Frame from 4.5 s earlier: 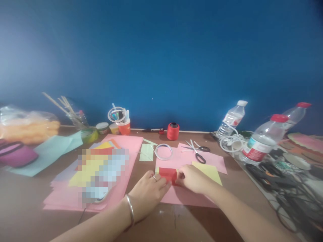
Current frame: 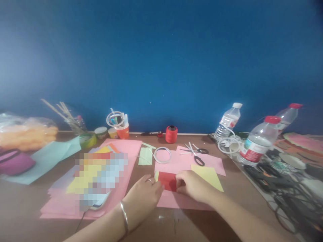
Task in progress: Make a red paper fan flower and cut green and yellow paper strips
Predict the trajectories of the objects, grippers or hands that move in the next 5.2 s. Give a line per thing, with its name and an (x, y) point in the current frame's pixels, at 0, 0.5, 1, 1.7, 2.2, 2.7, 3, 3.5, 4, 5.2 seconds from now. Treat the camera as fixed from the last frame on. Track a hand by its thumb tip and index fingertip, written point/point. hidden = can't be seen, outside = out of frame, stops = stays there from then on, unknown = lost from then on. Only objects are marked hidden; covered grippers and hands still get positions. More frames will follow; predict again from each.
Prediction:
red and yellow pleated paper: (167, 182) (166, 181) (164, 180) (165, 192) (165, 186) (166, 184) (166, 183) (166, 183) (166, 181) (166, 180)
left hand: (155, 194)/(163, 189) (159, 187)/(158, 190) (154, 180)/(157, 185) (158, 184)/(161, 182) (154, 180)/(157, 177) (157, 183)/(156, 178) (157, 181)/(157, 179) (155, 182)/(158, 181) (155, 176)/(158, 177) (155, 176)/(158, 175)
right hand: (181, 190)/(181, 191) (177, 188)/(176, 196) (175, 187)/(172, 190) (176, 181)/(171, 183) (176, 180)/(172, 181) (177, 180)/(173, 175) (176, 178)/(173, 175) (176, 176)/(173, 177) (177, 177)/(176, 179) (175, 174)/(175, 173)

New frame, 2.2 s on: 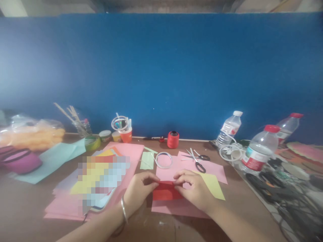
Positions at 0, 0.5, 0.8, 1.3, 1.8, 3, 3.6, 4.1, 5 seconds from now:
left hand: (156, 184)/(159, 182) (158, 188)/(158, 183) (159, 186)/(159, 183) (157, 186)/(159, 185) (157, 180)/(159, 181) (157, 180)/(160, 179) (154, 190)/(158, 193) (162, 188)/(164, 192) (163, 191)/(159, 174)
right hand: (178, 185)/(173, 186) (179, 185)/(174, 179) (178, 183)/(174, 180) (177, 181)/(174, 182) (178, 182)/(177, 184) (177, 179)/(176, 178) (174, 190)/(173, 190) (173, 189)/(172, 179) (170, 188)/(168, 192)

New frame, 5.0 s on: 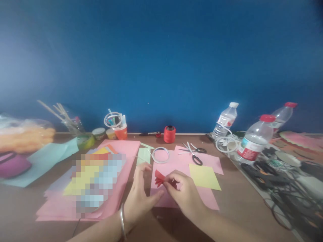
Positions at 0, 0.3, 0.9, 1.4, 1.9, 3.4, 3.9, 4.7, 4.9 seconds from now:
red and yellow pleated paper: (165, 179) (162, 183) (162, 183) (162, 184) (161, 186) (162, 188) (162, 185) (163, 182) (163, 180)
left hand: (159, 187)/(154, 170) (159, 183)/(160, 184) (156, 182)/(158, 177) (159, 183)/(161, 180) (161, 186)/(164, 184) (158, 183)/(160, 183) (157, 182)/(159, 183) (154, 177)/(157, 177) (154, 180)/(158, 181)
right hand: (167, 183)/(164, 187) (165, 185)/(165, 189) (168, 180)/(164, 184) (167, 182)/(165, 185) (166, 182)/(165, 190) (166, 183)/(166, 190) (169, 181)/(166, 181) (171, 174)/(171, 181) (173, 177)/(170, 180)

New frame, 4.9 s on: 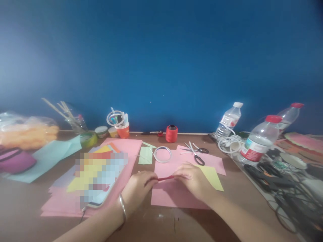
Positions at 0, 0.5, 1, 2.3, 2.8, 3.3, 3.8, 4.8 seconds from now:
red and yellow pleated paper: (166, 179) (166, 183) (166, 183) (166, 183) (165, 182) (167, 184) (166, 182) (165, 186)
left hand: (156, 179)/(160, 180) (157, 185)/(160, 190) (158, 186)/(160, 189) (158, 183)/(161, 191) (152, 196)/(164, 191) (147, 192)/(150, 198) (156, 181)/(158, 181) (157, 181)/(159, 186)
right hand: (175, 176)/(172, 179) (173, 185)/(172, 188) (174, 186)/(172, 188) (175, 182)/(175, 186) (171, 184)/(171, 188) (177, 188)/(182, 193) (179, 180)/(177, 183) (173, 183)/(171, 185)

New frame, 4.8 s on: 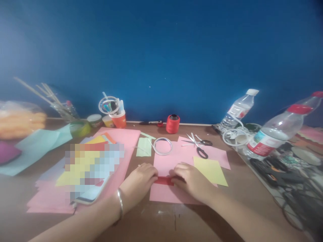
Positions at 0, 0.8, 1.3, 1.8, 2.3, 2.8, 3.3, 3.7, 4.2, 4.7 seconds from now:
red and yellow pleated paper: (164, 181) (165, 181) (166, 182) (165, 183) (164, 183) (166, 177) (164, 181) (164, 173) (164, 183) (164, 179)
left hand: (156, 176)/(157, 181) (149, 183)/(152, 188) (153, 180)/(155, 184) (152, 185)/(152, 190) (151, 180)/(156, 182) (153, 177)/(156, 181) (159, 183)/(164, 183) (152, 175)/(155, 176) (159, 186)/(166, 184) (155, 183)/(158, 184)
right hand: (173, 179)/(171, 181) (175, 183)/(169, 181) (175, 181)/(174, 182) (177, 189)/(175, 191) (176, 183)/(175, 184) (177, 179)/(173, 174) (167, 185)/(164, 185) (175, 175)/(173, 174) (165, 186)/(162, 182) (172, 180)/(171, 182)

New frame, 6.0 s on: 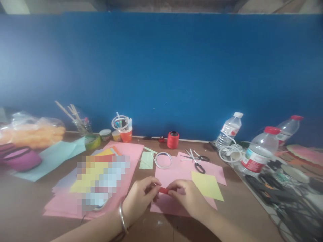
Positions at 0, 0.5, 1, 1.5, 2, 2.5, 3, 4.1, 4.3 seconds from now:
red and yellow pleated paper: (164, 191) (173, 186) (172, 190) (174, 193) (172, 192) (169, 195) (167, 195) (169, 178) (168, 174)
left hand: (160, 185)/(162, 187) (157, 181)/(159, 180) (168, 214)/(166, 192) (164, 214)/(167, 201) (162, 200)/(163, 198) (161, 197)/(163, 197) (163, 198)/(159, 197) (165, 170)/(165, 174) (165, 164)/(166, 170)
right hand: (169, 191)/(166, 193) (173, 184)/(174, 186) (174, 193)/(174, 189) (175, 198)/(176, 193) (174, 195)/(176, 191) (171, 204)/(173, 195) (177, 200)/(176, 197) (181, 176)/(177, 177) (176, 173)/(177, 178)

